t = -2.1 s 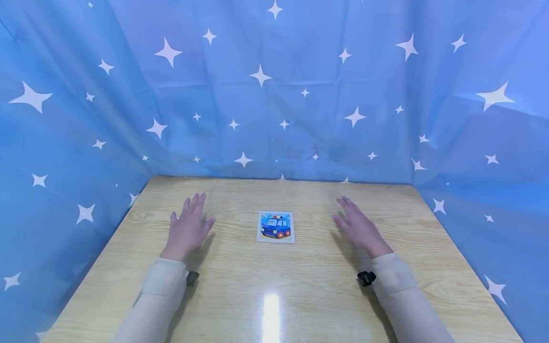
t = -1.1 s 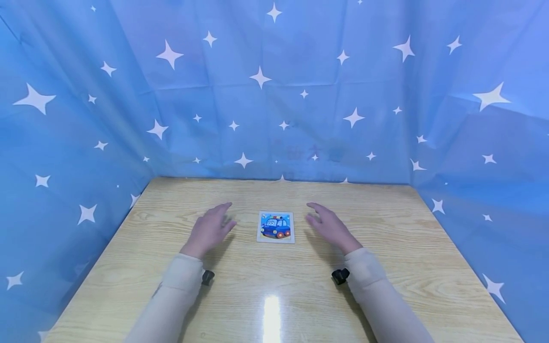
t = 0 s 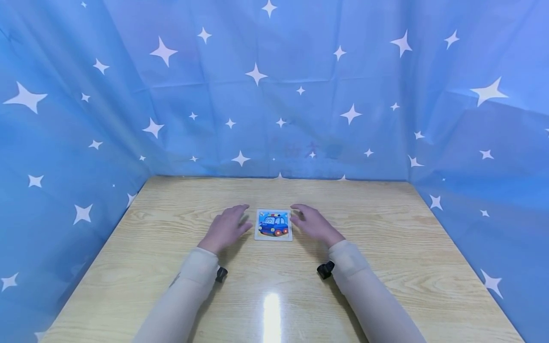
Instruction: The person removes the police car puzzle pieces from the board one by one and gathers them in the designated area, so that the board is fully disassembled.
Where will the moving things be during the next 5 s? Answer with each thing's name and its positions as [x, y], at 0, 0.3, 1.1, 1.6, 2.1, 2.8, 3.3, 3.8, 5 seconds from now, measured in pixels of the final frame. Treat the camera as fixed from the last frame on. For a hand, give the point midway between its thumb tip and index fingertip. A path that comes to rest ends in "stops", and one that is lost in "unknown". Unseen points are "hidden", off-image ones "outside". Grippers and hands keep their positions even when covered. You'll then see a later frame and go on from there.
left hand: [257, 215] [261, 217] [267, 222] stops

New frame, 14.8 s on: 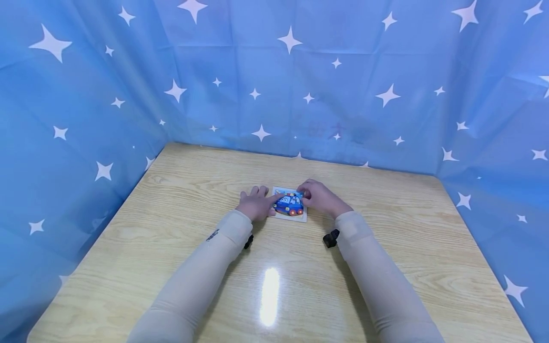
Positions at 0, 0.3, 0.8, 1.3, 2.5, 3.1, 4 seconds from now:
light blue corner puzzle piece: [299, 195] [300, 195] [305, 196] [312, 197] [329, 197] [335, 198] [349, 202]
right hand: [305, 196] [306, 196] [312, 196] [320, 197] [338, 197] [345, 198] [360, 202]

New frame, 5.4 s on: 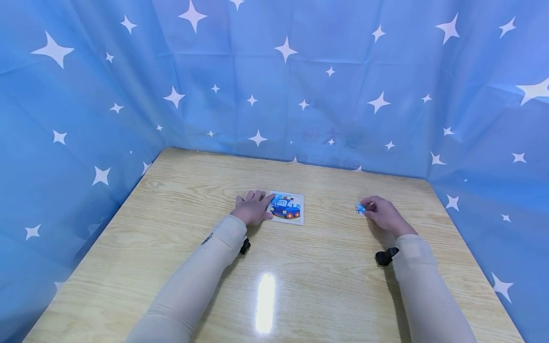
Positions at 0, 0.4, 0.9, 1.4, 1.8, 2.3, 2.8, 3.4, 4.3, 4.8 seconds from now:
right hand: [370, 208] [369, 206] [343, 198] [310, 201] [303, 201] [300, 201] [298, 198] stops

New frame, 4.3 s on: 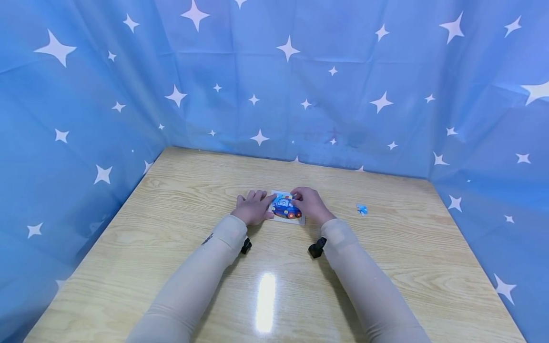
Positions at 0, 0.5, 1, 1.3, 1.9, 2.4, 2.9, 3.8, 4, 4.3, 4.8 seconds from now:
puzzle piece with police siren: [291, 197] [290, 197] [291, 196] [291, 197] [293, 197] [297, 198] [302, 199] [313, 201] [316, 201] [321, 202] [329, 204]
right hand: [297, 198] [297, 197] [297, 197] [298, 197] [303, 197] [309, 198] [314, 200] [326, 202] [327, 202] [332, 203] [341, 205]

